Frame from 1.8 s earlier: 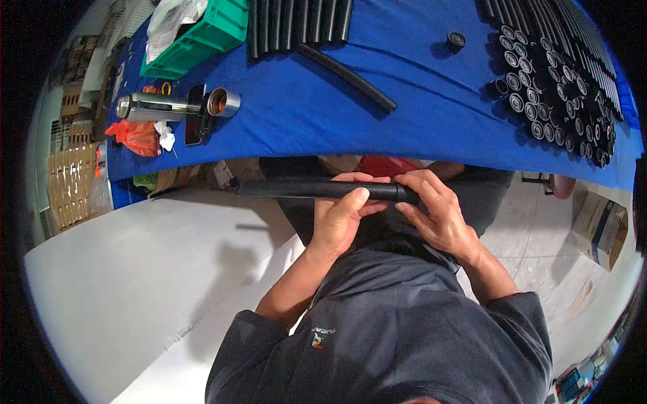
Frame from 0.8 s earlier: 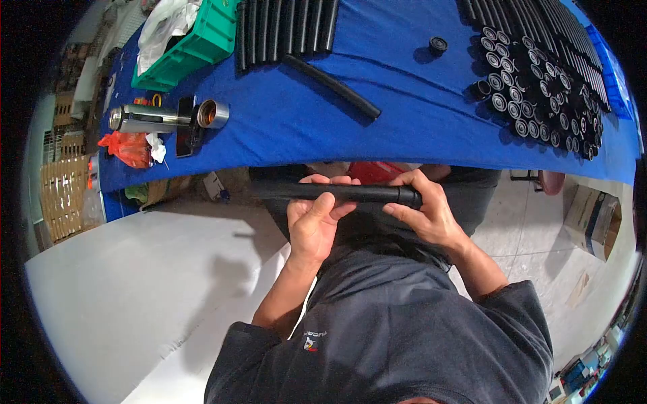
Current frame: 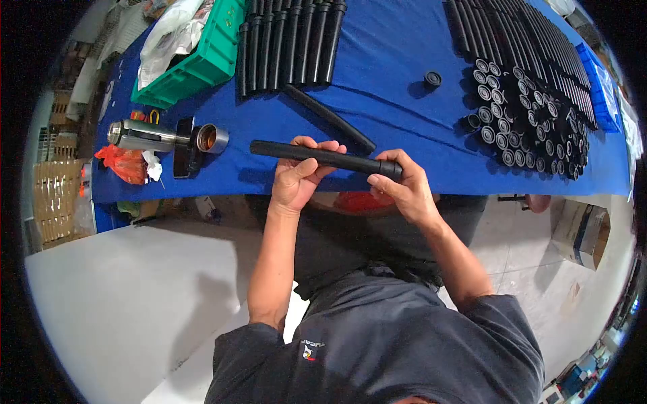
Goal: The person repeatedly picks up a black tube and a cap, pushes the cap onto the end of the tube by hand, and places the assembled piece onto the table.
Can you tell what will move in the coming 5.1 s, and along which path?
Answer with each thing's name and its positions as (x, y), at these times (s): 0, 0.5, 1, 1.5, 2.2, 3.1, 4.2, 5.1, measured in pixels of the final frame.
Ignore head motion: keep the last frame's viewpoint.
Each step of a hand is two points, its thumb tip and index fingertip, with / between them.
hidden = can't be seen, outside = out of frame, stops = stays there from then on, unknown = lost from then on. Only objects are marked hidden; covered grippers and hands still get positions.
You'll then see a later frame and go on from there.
black plastic tube: (323, 157) (321, 156) (322, 158) (315, 151) (317, 116) (297, 19) outside outside
round black cap: (391, 170) (389, 169) (390, 173) (383, 152) (374, 73) outside outside outside
left hand: (312, 162)/(313, 142) (311, 160)/(312, 140) (312, 163)/(310, 140) (294, 155)/(296, 137) (262, 159)/(279, 125) (295, 36)/(285, 17) outside (442, 83)/(435, 63)
right hand: (371, 178)/(375, 164) (368, 177)/(374, 160) (369, 178)/(374, 163) (360, 160)/(368, 141) (357, 83)/(356, 82) (366, 61)/(342, 68) (356, 81)/(338, 82) (353, 93)/(359, 101)

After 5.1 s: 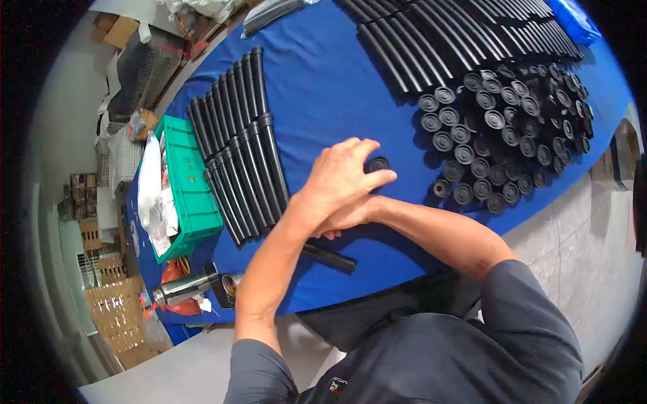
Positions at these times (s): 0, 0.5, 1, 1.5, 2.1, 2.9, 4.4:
black plastic tube: (317, 254) (317, 254) (317, 254) (306, 258) (307, 266) (292, 260) (276, 254)
round black cap: (378, 167) (327, 138) (323, 141) (323, 141) (323, 141) (323, 141) (314, 170)
left hand: (386, 173)/(372, 146) (334, 144)/(327, 126) (286, 253)/(291, 237) (322, 271)/(325, 254) (315, 278)/(304, 255) (269, 269)/(276, 263) (274, 257)/(273, 244)
right hand: (310, 232)/(319, 234) (312, 239)/(308, 237) (313, 234)/(309, 234) (310, 228)/(306, 229) (325, 269)/(298, 266) (327, 272)/(291, 259) (317, 185)/(304, 167)

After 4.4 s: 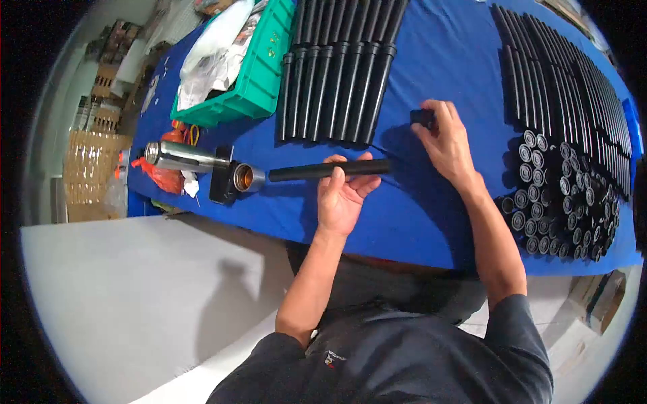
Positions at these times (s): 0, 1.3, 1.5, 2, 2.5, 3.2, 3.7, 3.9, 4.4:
black plastic tube: (331, 170) (319, 166) (319, 165) (337, 167) (338, 169) (344, 170) stops
round black cap: (423, 118) (387, 163) (388, 161) (402, 156) stops
left hand: (335, 170)/(341, 158) (335, 166)/(330, 155) (336, 165)/(331, 154) (317, 174)/(318, 159) (324, 175)/(323, 161) (322, 176)/(323, 161) (315, 175)/(321, 161) stops
right hand: (418, 132)/(420, 110) (379, 176)/(377, 154) (377, 177)/(377, 153) (385, 173)/(384, 154) (384, 171)/(384, 149) (385, 178)/(386, 160) (386, 179)/(386, 159) (387, 171)/(386, 161) (385, 173)/(385, 161)

